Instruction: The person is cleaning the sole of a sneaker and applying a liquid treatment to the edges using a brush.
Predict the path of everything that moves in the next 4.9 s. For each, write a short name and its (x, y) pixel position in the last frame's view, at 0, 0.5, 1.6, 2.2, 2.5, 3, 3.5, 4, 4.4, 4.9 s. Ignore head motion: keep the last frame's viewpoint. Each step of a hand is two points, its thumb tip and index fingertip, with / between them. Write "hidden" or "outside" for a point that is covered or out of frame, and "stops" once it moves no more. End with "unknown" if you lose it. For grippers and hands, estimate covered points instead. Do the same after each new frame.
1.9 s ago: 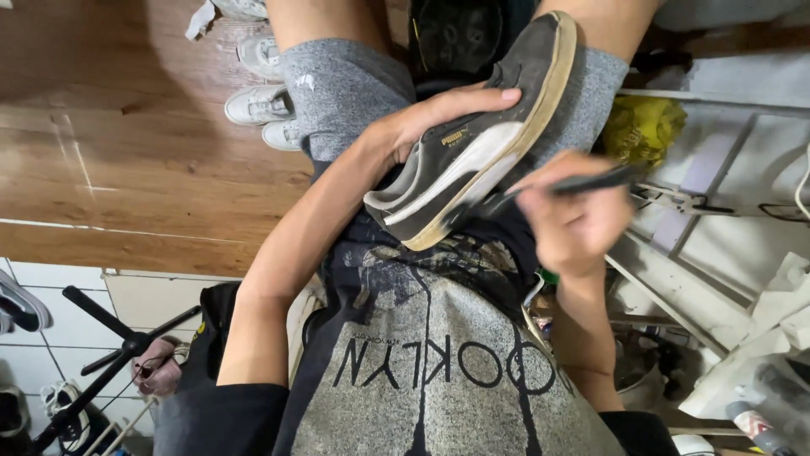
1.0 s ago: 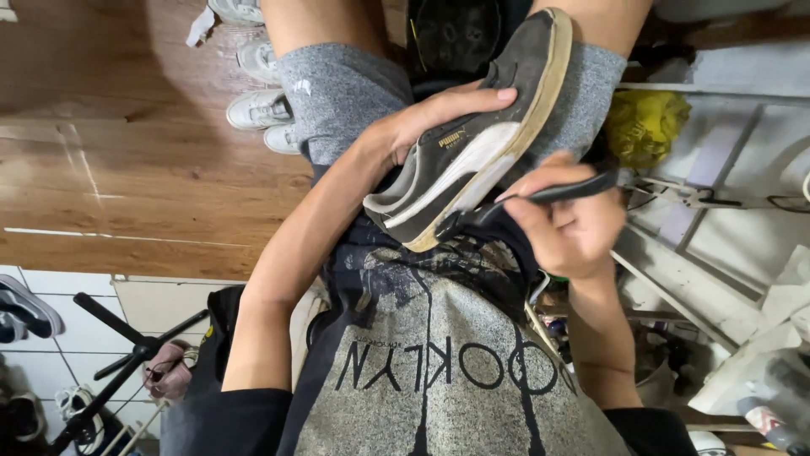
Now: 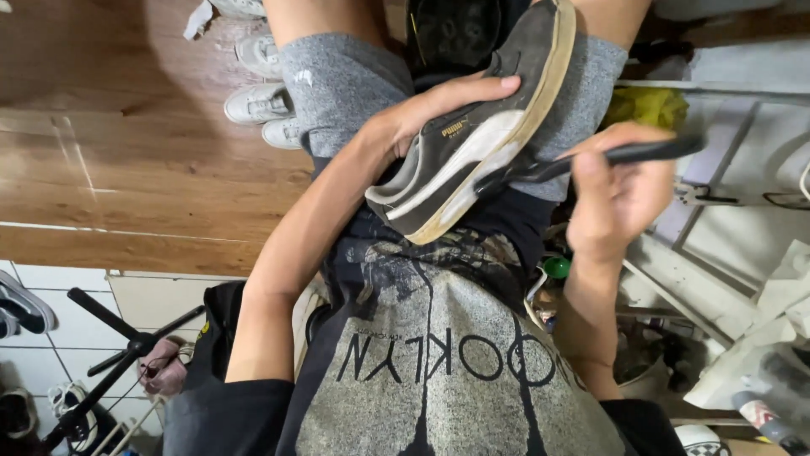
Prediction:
black long-handled brush: (587, 160) (579, 161) (562, 168) (589, 160) (602, 151) (586, 171) (539, 188) (599, 158) (529, 209) (553, 195)
left hand: (512, 87)/(532, 99) (519, 87)/(532, 92) (523, 89)/(537, 96) (524, 89)/(533, 94) (525, 87)/(537, 93) (518, 88)/(509, 83) (520, 87)/(534, 90) (519, 89)/(514, 75) (518, 94)/(524, 93) (521, 93)/(518, 85)
right hand: (569, 160)/(582, 159) (562, 165)/(564, 167) (553, 163)/(551, 164) (566, 163)/(565, 170) (576, 151)/(583, 149) (575, 164)/(592, 164) (545, 165)/(548, 167) (585, 153)/(595, 145) (529, 194)/(525, 193) (554, 178)/(553, 185)

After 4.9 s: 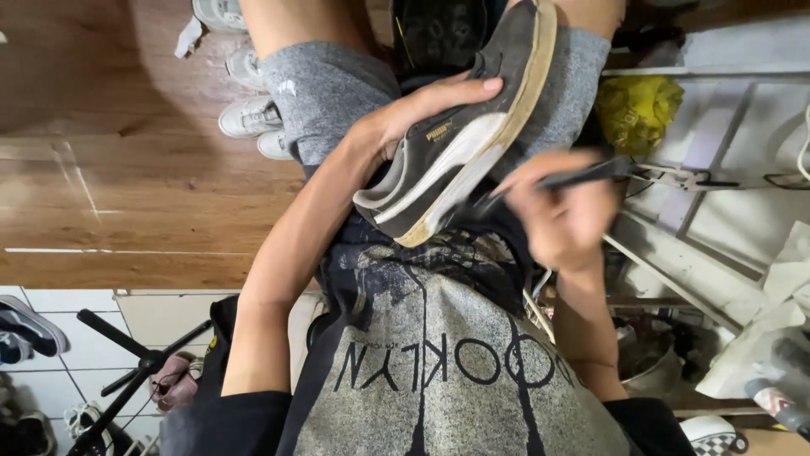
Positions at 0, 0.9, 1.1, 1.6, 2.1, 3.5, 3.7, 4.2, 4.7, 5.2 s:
black long-handled brush: (537, 187) (504, 204) (538, 169) (570, 139) (517, 188) (514, 192) (538, 178) (570, 150) (497, 200) (516, 190)
left hand: (494, 87)/(496, 78) (493, 84)/(511, 91) (487, 84)/(500, 75) (488, 85)/(497, 68) (485, 88)/(486, 77) (490, 85)/(502, 80) (487, 84)/(501, 75) (486, 79)/(498, 77) (487, 81)/(503, 90) (477, 78)/(491, 74)
right hand: (536, 170)/(535, 177) (497, 186)/(492, 189) (524, 165)/(528, 158) (546, 144)/(544, 152) (509, 183)/(508, 176) (509, 183)/(512, 176) (538, 165)/(542, 164) (544, 154)/(544, 163) (491, 194)/(491, 185) (515, 176)/(522, 172)

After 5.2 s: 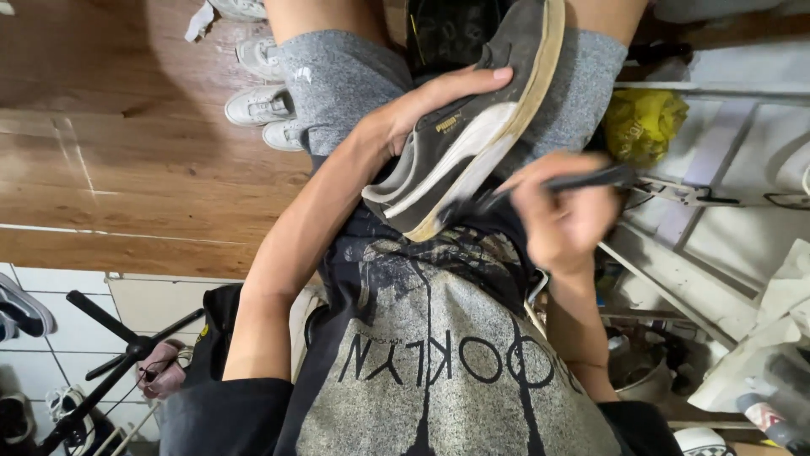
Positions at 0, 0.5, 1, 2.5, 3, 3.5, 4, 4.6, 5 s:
dark gray Puma suede sneaker: (480, 119) (486, 124) (529, 128) (539, 127) (548, 114) (550, 113) (549, 115) (536, 123) (542, 118)
black long-handled brush: (534, 190) (554, 173) (584, 202) (630, 191) (652, 166) (616, 188) (605, 191) (577, 199) (621, 164)
left hand: (505, 75)/(513, 75) (495, 60)/(488, 90) (500, 63)/(512, 75) (485, 181)/(441, 200) (495, 165)/(444, 204) (498, 158)/(449, 199) (495, 157)/(460, 189) (478, 167)/(470, 183) (484, 165)/(463, 188)
right hand: (534, 176)/(541, 172) (547, 165)/(559, 157) (575, 197)/(586, 187) (612, 183)/(625, 175) (610, 168)/(634, 164) (612, 173)/(629, 158) (606, 173)/(614, 166) (572, 176)/(576, 174) (589, 156)/(587, 178)

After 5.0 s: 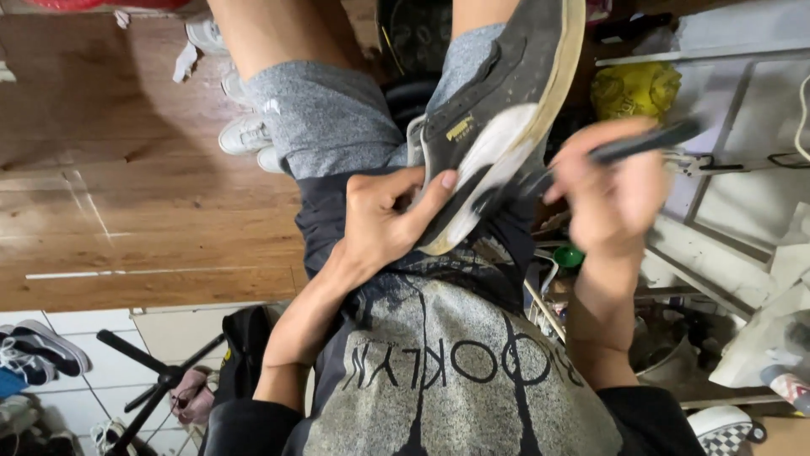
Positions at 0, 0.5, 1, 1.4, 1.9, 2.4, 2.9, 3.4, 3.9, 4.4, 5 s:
black long-handled brush: (582, 162) (537, 202) (573, 174) (557, 174) (563, 170) (591, 160) (580, 161) (527, 214) (538, 215) (581, 188) (593, 172)
left hand: (449, 179)/(433, 203) (450, 177)/(443, 194) (449, 170)/(444, 185) (444, 169)/(432, 198) (441, 168)/(420, 202) (445, 176)/(408, 214) (453, 181)/(442, 200) (452, 182)/(447, 197) (451, 177)/(426, 211) (446, 175)/(439, 193) (438, 174)/(393, 210)
right hand: (549, 158)/(552, 179) (525, 186)/(528, 186) (563, 158)/(567, 158) (540, 163)/(542, 163) (547, 158)/(553, 157) (563, 158)/(571, 157) (542, 164)/(547, 168) (504, 204)/(510, 199) (531, 197)/(534, 198) (553, 188)/(563, 182) (573, 170)/(574, 165)

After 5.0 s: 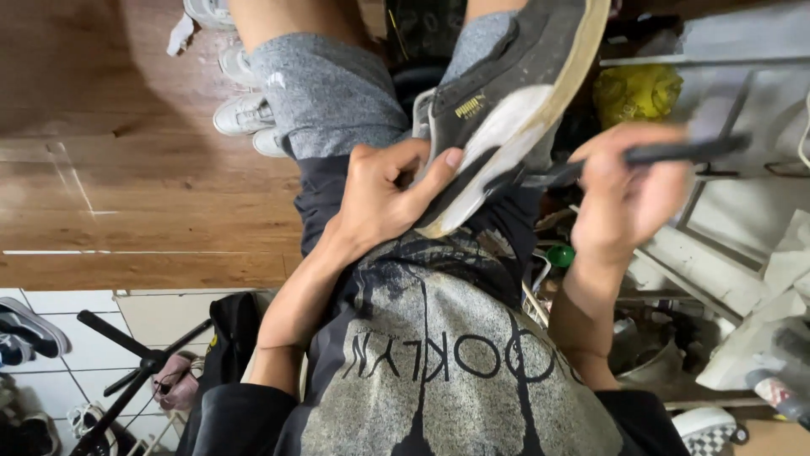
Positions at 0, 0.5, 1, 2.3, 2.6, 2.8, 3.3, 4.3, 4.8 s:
dark gray Puma suede sneaker: (511, 105) (469, 173) (459, 194) (460, 182) (461, 186) (464, 183) (479, 177) (482, 175) (486, 179)
black long-handled brush: (613, 161) (580, 214) (596, 233) (604, 221) (603, 232) (595, 235) (591, 239) (631, 195) (573, 222)
left hand: (452, 155)/(403, 191) (403, 207)/(381, 221) (395, 223)/(350, 225) (409, 206)/(359, 207) (414, 215)/(357, 210) (413, 212)/(378, 219) (435, 200)/(372, 200) (436, 199)/(365, 200) (436, 201)/(395, 215)
right hand: (593, 157)/(593, 153) (562, 207)/(577, 198) (572, 218)/(587, 218) (601, 209)/(623, 207) (600, 217)/(619, 214) (672, 230)/(675, 232) (621, 237)/(623, 258) (671, 191)/(689, 188) (595, 208)/(613, 204)

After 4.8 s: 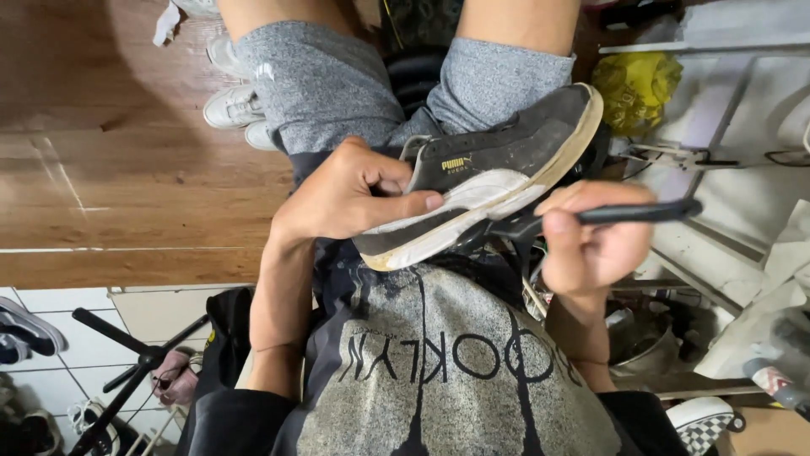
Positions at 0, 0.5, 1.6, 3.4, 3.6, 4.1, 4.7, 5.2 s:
black long-handled brush: (575, 219) (650, 191) (667, 175) (650, 195) (662, 185) (605, 217) (622, 206) (602, 221)
left hand: (434, 200)/(391, 215) (439, 200)/(373, 216) (444, 202)/(376, 217) (446, 200)/(376, 215) (449, 202)/(378, 217) (448, 199)/(374, 211) (450, 199)/(378, 213) (454, 199)/(382, 217)
right hand: (598, 205)/(616, 201) (639, 171)/(669, 162) (660, 164)/(700, 151) (629, 174)/(658, 167) (639, 171)/(697, 157) (606, 194)/(635, 187) (615, 191)/(636, 185) (617, 187)/(626, 187)

